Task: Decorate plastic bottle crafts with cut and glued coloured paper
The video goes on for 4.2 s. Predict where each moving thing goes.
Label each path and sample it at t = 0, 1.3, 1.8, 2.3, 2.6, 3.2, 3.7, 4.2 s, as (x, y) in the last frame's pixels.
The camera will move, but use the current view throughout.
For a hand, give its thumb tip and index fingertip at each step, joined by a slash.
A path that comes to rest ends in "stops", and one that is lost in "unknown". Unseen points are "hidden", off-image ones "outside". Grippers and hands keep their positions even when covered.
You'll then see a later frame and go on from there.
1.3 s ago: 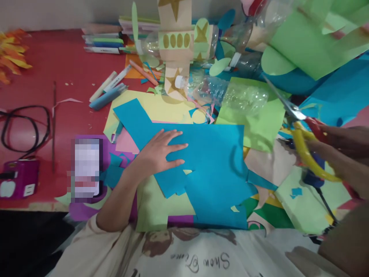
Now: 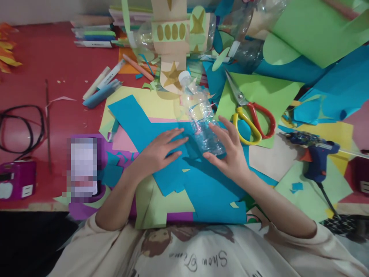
clear plastic bottle with white cap: (202, 118) (206, 131) (200, 137) (195, 132) (192, 131) (188, 136) (186, 133) (186, 132)
wide blue paper strip: (197, 148) (191, 149) (191, 148) (191, 146) (191, 145) (187, 147) stops
left hand: (181, 151)/(187, 138) (151, 121)/(155, 111) unknown
right hand: (204, 153)/(209, 121) (203, 164)/(212, 126) (196, 174)/(205, 131) (197, 164)/(210, 126) (195, 166)/(203, 125) (199, 164)/(198, 131) (193, 170)/(194, 131) (195, 167)/(195, 130)

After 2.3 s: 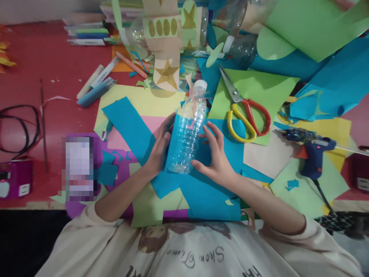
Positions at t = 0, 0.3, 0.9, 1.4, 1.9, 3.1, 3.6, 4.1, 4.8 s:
clear plastic bottle with white cap: (188, 131) (185, 129) (180, 134) (179, 132) (178, 130) (178, 129) stops
right hand: (190, 162)/(202, 124) (189, 164)/(196, 123) (192, 162)/(190, 129) (186, 168)/(187, 129) (187, 165)/(188, 129) (184, 172)/(185, 139) (186, 172)/(181, 136) (188, 171)/(183, 139) (186, 173)/(186, 134)

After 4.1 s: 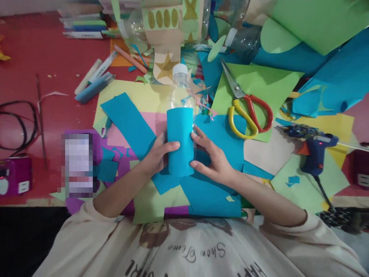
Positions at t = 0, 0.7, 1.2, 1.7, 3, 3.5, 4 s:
clear plastic bottle with white cap: (180, 123) (180, 122) (176, 125) (176, 125) (170, 121) (176, 121) (188, 121)
wide blue paper strip: (181, 142) (180, 142) (178, 144) (177, 144) (180, 140) (184, 142) (189, 145)
left hand: (182, 140)/(184, 124) (174, 132)/(183, 125) (174, 134)/(182, 128) (172, 133)/(183, 131) (171, 125)/(172, 118) (183, 131)/(175, 115) (200, 136)/(182, 107)
right hand: (189, 167)/(184, 135) (187, 170)/(187, 129) (187, 169)/(190, 131) (187, 167)/(185, 133) (214, 128)/(219, 130) (215, 133)/(226, 149) (209, 142)/(218, 156)

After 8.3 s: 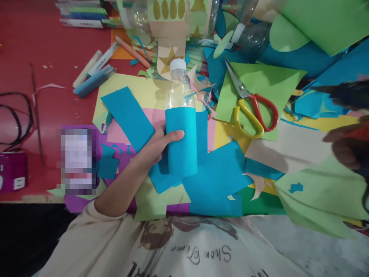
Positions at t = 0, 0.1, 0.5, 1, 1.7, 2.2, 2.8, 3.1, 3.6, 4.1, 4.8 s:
clear plastic bottle with white cap: (181, 122) (181, 122) (183, 120) (182, 123) (184, 123) (183, 121) (179, 117) (177, 115) (171, 110) (166, 107) (155, 98)
wide blue paper strip: (184, 142) (184, 142) (185, 140) (184, 145) (185, 147) (184, 145) (182, 142) (180, 140) (178, 136) (174, 132) (166, 124)
dark blue hot glue gun: hidden (330, 120) (257, 123) (251, 128) (250, 130) (250, 130) (247, 132) (247, 133) (243, 135) (241, 136) (238, 138)
left hand: (186, 131)/(186, 122) (187, 130)/(186, 122) (189, 129)/(188, 121) (189, 135)/(187, 118) (192, 139)/(190, 120) (190, 137)/(189, 119) (187, 133)/(188, 121) (185, 130)/(185, 117) (179, 125)/(179, 112) (173, 120)/(173, 112) (161, 113)/(160, 109)

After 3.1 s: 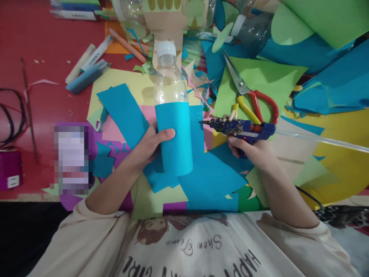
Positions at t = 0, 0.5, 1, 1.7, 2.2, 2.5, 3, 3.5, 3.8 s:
clear plastic bottle with white cap: (173, 112) (167, 107) (161, 104) (150, 95) (143, 91) (142, 89) (142, 89) (159, 100) (161, 103)
wide blue paper strip: (176, 138) (174, 134) (170, 130) (162, 122) (157, 117) (156, 115) (156, 115) (168, 127) (170, 129)
dark blue hot glue gun: (245, 132) (241, 133) (239, 135) (236, 136) (235, 138) (236, 138) (235, 138) (238, 137) (238, 136)
left hand: (181, 128)/(182, 115) (175, 123)/(176, 110) (168, 118)/(170, 109) (156, 111)/(156, 107) (144, 97)/(155, 97) (143, 98)/(153, 99) (147, 102)/(154, 103) (163, 116)/(165, 110) (166, 117)/(168, 112)
right hand: (224, 139)/(235, 151) (223, 140)/(235, 153) (222, 143)/(235, 154) (220, 145)/(235, 155) (219, 147)/(235, 155) (221, 147)/(229, 152) stops

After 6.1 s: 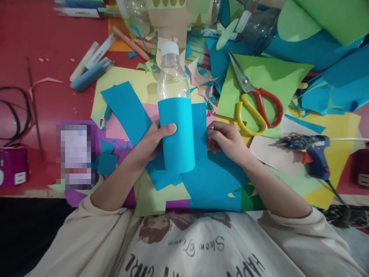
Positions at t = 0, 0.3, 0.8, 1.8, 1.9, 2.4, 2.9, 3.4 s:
clear plastic bottle with white cap: (175, 111) (177, 112) (183, 118) (181, 124) (186, 119) (191, 126) (192, 126) (170, 100)
wide blue paper strip: (179, 135) (180, 136) (185, 143) (183, 141) (187, 141) (190, 145) (190, 146) (178, 122)
left hand: (180, 122)/(184, 119) (184, 126)/(184, 121) (190, 132)/(188, 125) (181, 123)/(191, 130) (183, 124)/(194, 129) (184, 123)/(197, 126) (186, 123)/(194, 126) (165, 106)/(179, 110)
right hand: (206, 132)/(210, 140) (205, 136)/(209, 141) (201, 143)/(207, 149) (204, 149)/(195, 132) (203, 153)/(194, 132) (206, 147)/(192, 134) (204, 139)/(196, 118) (205, 141)/(196, 129)

